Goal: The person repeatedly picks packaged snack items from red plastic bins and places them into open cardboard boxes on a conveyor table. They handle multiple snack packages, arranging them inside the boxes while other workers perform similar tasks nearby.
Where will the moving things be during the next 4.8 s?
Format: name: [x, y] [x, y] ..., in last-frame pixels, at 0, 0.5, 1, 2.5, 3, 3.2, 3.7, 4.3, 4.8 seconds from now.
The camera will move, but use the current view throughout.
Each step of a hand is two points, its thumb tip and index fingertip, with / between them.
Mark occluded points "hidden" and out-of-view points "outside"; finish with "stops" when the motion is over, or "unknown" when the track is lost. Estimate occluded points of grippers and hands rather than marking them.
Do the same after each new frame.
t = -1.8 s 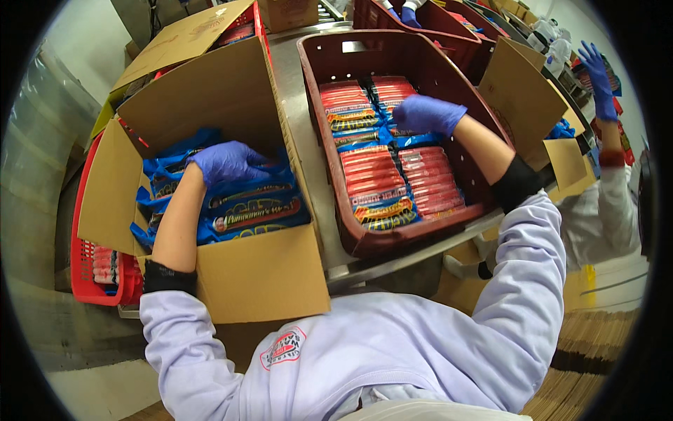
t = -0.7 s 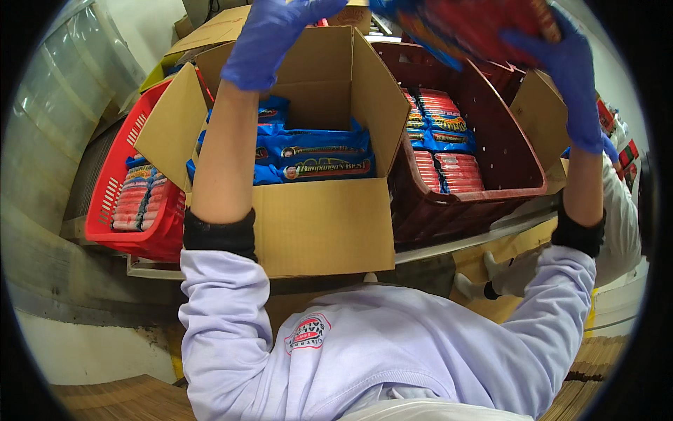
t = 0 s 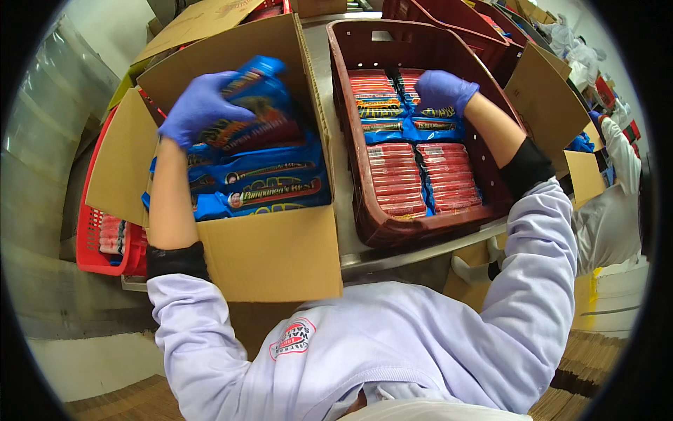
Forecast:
blue and red hotdog pack: [250, 111] [274, 144] [269, 135] [260, 140] stops
blue and red hotdog pack: [431, 107] [425, 98] [421, 91] [127, 41] [260, 90] [257, 90] [281, 78] [275, 102] [263, 99]
left hand: [251, 115]/[256, 85] [300, 163]/[292, 115] [289, 150]/[284, 113] [66, 68]/[65, 39] [219, 62]/[224, 60] [229, 76]/[232, 66] [255, 109]/[260, 72] [196, 66]/[200, 64] [218, 81]/[221, 68]
right hand: [418, 110]/[424, 97] [409, 134]/[413, 134] [408, 123]/[415, 120] unknown

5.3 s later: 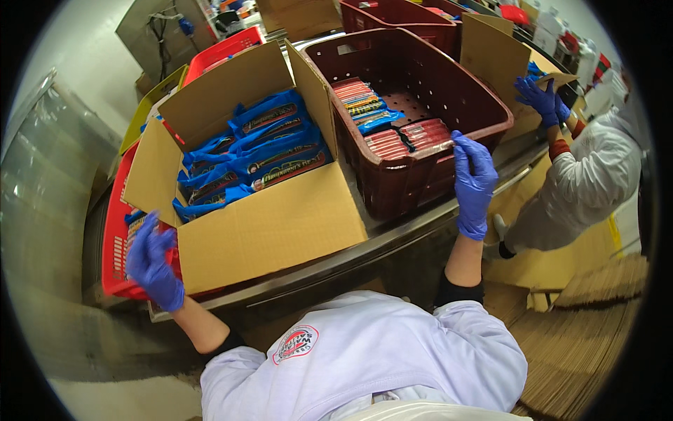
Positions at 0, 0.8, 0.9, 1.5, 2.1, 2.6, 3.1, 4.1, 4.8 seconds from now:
open cardboard box: [250, 168] [252, 145] [251, 145] [244, 124] [249, 107] stops
maroon plastic crate: [405, 121] [405, 121] [405, 121] [405, 121] [408, 126] [406, 116] [406, 116] [409, 113] [398, 108]
blue and red hotdog pack: [426, 135] [426, 135] [426, 135] [426, 135] [426, 135] [434, 131] outside hidden hidden
blue and red hotdog pack: [363, 104] [363, 104] [363, 104] [363, 104] [363, 104] [363, 104] [363, 104] [352, 106] [84, 85]
left hand: [153, 233]/[150, 216] [276, 129]/[231, 118] [279, 113]/[240, 101] [282, 89]/[255, 72] [437, 65]/[425, 56] [431, 133]/[425, 130] [415, 10]/outside [379, 129]/[373, 129] unknown
right hand: [457, 148]/[460, 137] [465, 108]/[466, 124] [466, 108]/[467, 124] [452, 128]/[458, 152] [546, 209]/[541, 222] [542, 284]/[534, 290] [526, 149]/[529, 137] [486, 128]/[487, 134] [500, 126]/[492, 130]

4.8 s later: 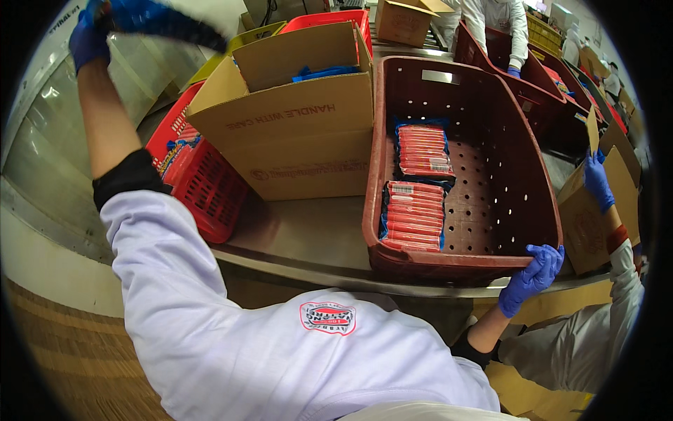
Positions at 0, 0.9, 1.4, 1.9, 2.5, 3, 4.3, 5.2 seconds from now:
maroon plastic crate: [457, 168] [465, 182] [469, 179] [462, 177] [461, 187] [460, 171] [464, 185] [465, 220]
blue and red hotdog pack: [413, 216] [407, 211] [419, 208] [486, 191] hidden hidden hidden hidden
blue and red hotdog pack: [424, 153] [424, 153] [424, 153] [424, 153] [424, 153] [408, 146] outside hidden
left hand: [102, 6]/[104, 16] [400, 173]/[413, 179] [441, 214]/[438, 191] [438, 177]/[448, 128] [234, 21]/[206, 12] [402, 143]/[394, 145] outside [388, 51]/[388, 38]
right hand: [543, 253]/[534, 250] [520, 246]/[519, 253] [525, 246]/[522, 252] [533, 252]/[528, 250] [541, 252]/[530, 252] [512, 253]/[514, 252] [445, 242]/[466, 243] [484, 371]/[497, 366]

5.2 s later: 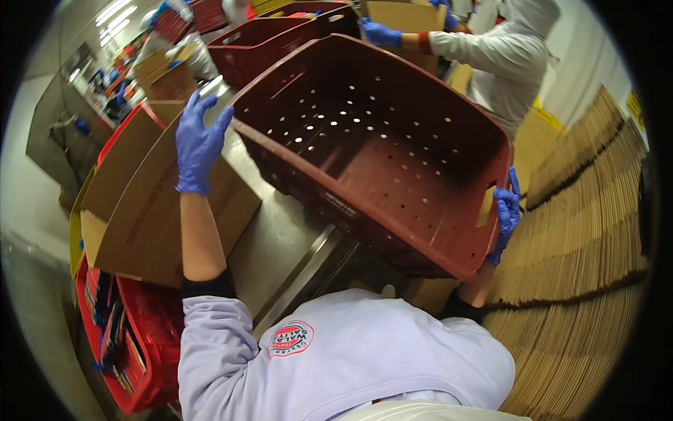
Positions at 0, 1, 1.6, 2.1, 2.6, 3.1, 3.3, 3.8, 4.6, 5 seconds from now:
maroon plastic crate: [379, 158] [460, 246] [428, 315] [399, 380] [362, 374] [318, 394] [279, 410] [229, 420] stops
left hand: [220, 102]/[207, 92] [451, 192]/[458, 152] [423, 223]/[439, 190] [347, 326]/[355, 300] [276, 343]/[276, 326] [251, 331]/[239, 314] [255, 331]/[243, 314] [256, 329]/[245, 312] [258, 325]/[248, 311] [255, 323]/[251, 308]
right hand: [501, 206]/[502, 195] [450, 312]/[452, 301] [451, 327]/[448, 328] [441, 340]/[440, 340] [431, 350]/[431, 350] [360, 351]/[368, 346] [390, 356]/[397, 352] [320, 379]/[330, 371] [358, 414]/[373, 412] [373, 403]/[382, 403]

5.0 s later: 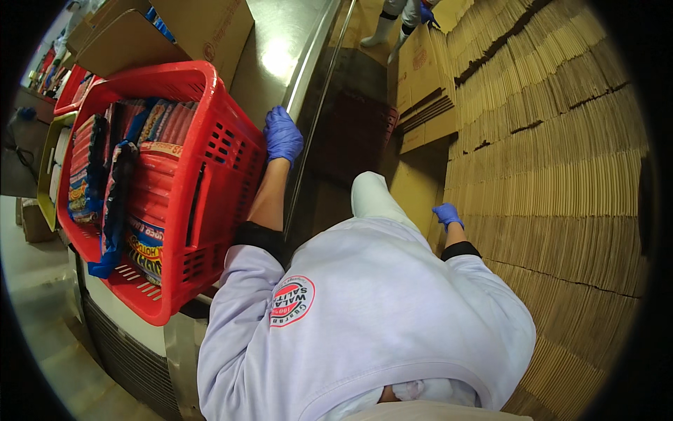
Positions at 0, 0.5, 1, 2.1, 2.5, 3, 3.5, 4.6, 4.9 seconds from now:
open cardboard box: [168, 37] [168, 37] [168, 37] [165, 46] [197, 22] outside outside outside outside
left hand: [290, 125]/[281, 109] [292, 126]/[281, 106] [293, 146]/[275, 137] [145, 122]/[140, 126] [132, 107]/[134, 115] outside outside [312, 62]/[302, 63] [307, 61]/[295, 61]
right hand: [433, 209]/[439, 210] [433, 179]/[440, 177] [423, 99]/[424, 100] outside outside outside outside [435, 83]/[439, 86] [422, 77]/[427, 80]

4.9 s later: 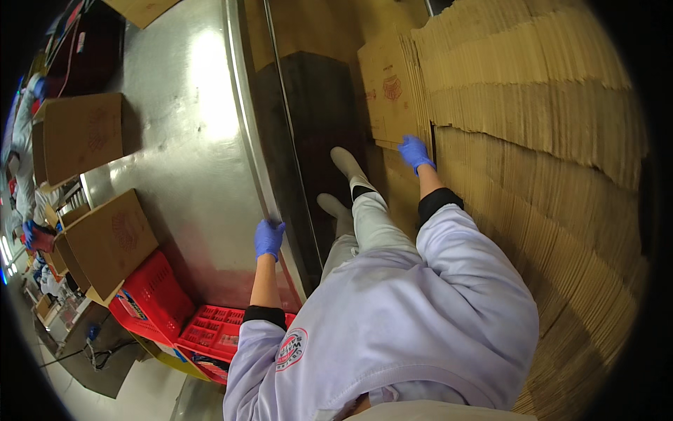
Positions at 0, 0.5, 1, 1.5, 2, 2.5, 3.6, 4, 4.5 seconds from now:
flat-packed cardboard box: [387, 93] [390, 93] [389, 88] [370, 78] [447, 19] hidden [148, 300] [139, 326] [135, 277]
left hand: [283, 227]/[273, 227] [282, 230]/[267, 236] [278, 228]/[265, 237] [280, 225]/[268, 234] [288, 202]/[284, 206] [247, 211]/[248, 208] [233, 366]/[218, 343] [182, 404]/[181, 371] [142, 252]/[149, 258]
right hand: [398, 146]/[404, 137] [400, 130]/[420, 124] [401, 130]/[414, 126] [387, 108]/[389, 108] [470, 74]/[469, 69] unknown

